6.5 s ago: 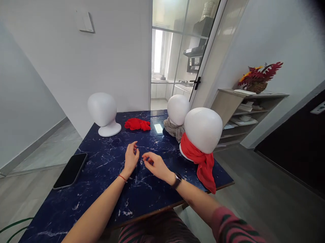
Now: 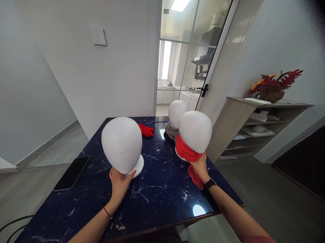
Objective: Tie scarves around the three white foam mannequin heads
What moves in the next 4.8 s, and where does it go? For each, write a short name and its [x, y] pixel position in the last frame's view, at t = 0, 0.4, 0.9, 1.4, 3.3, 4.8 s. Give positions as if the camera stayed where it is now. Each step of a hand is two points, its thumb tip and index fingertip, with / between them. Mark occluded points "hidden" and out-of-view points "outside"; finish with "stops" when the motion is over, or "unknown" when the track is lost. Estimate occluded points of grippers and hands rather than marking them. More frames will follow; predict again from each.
white foam mannequin head: [122, 146] [122, 146] [123, 144] [131, 144] [128, 142] [128, 142]
bright red scarf: [146, 131] [146, 131] [146, 131] [153, 132] [142, 215] [144, 191]
left hand: [134, 170]/[122, 161] [133, 170]/[120, 160] [132, 168]/[125, 157] [137, 168]/[129, 157] [140, 205]/[144, 196] [118, 193]/[126, 180]
right hand: [186, 157]/[201, 147] [183, 167]/[197, 153] [151, 141]/[151, 136] [152, 130]/[152, 131] [142, 236]/[146, 183] [162, 189]/[157, 181]

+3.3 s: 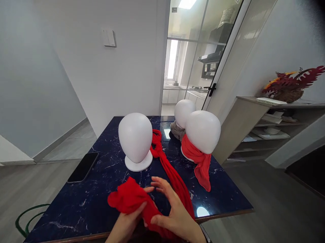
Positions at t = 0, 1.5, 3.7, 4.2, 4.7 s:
bright red scarf: [150, 209] [151, 188] [184, 32] [162, 123] [159, 157]
left hand: [147, 201]/[151, 192] [126, 188]/[133, 176] [78, 87]/[72, 91] [96, 127]/[96, 124] [112, 161]/[115, 161]
right hand: [150, 229]/[153, 180] [168, 188]/[163, 179] unknown

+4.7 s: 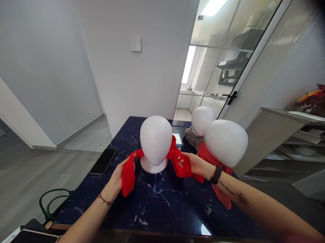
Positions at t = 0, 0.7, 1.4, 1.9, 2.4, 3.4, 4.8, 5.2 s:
bright red scarf: [179, 162] [174, 168] [171, 171] [172, 180] [179, 186] [170, 176] [151, 169] [165, 165]
left hand: [131, 159]/[134, 159] [147, 189]/[148, 184] [168, 196]/[165, 181] [168, 175]/[170, 174] [156, 181]/[156, 175] [136, 174]/[137, 168] [145, 150]/[142, 146] unknown
right hand: [179, 154]/[179, 155] [172, 167]/[171, 165] [170, 165]/[166, 165] [187, 200]/[176, 175] [198, 176]/[196, 179] [230, 181]/[225, 176] [188, 120]/[190, 125] [186, 166]/[193, 175]

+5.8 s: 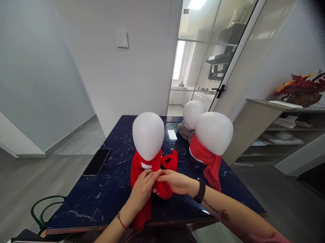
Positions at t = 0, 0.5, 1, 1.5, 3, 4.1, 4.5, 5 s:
bright red scarf: [158, 177] [170, 185] [162, 191] [149, 157] [150, 166] [151, 181] [147, 177] [146, 172]
left hand: [153, 182]/[161, 170] [152, 177]/[157, 173] [155, 190]/[159, 193] [125, 165]/[126, 171] [139, 179]/[133, 168] [148, 180]/[156, 176] [131, 185]/[132, 181] [139, 174]/[141, 174]
right hand: [154, 179]/[152, 177] [224, 225]/[210, 208] [185, 207]/[173, 204] [193, 144]/[195, 146] unknown

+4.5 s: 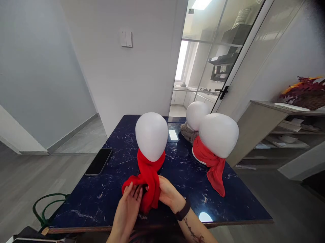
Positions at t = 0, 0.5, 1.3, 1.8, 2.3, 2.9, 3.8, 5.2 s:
left hand: [133, 186]/[134, 182] [142, 176]/[144, 175] [140, 176]/[147, 172] [136, 175]/[144, 167] [141, 174]/[140, 170] [137, 181]/[132, 181] [144, 172]/[150, 176] [146, 183]/[139, 168]
right hand: [149, 177]/[147, 178] [150, 177]/[148, 182] [150, 178]/[149, 177] [157, 167]/[162, 151] unknown

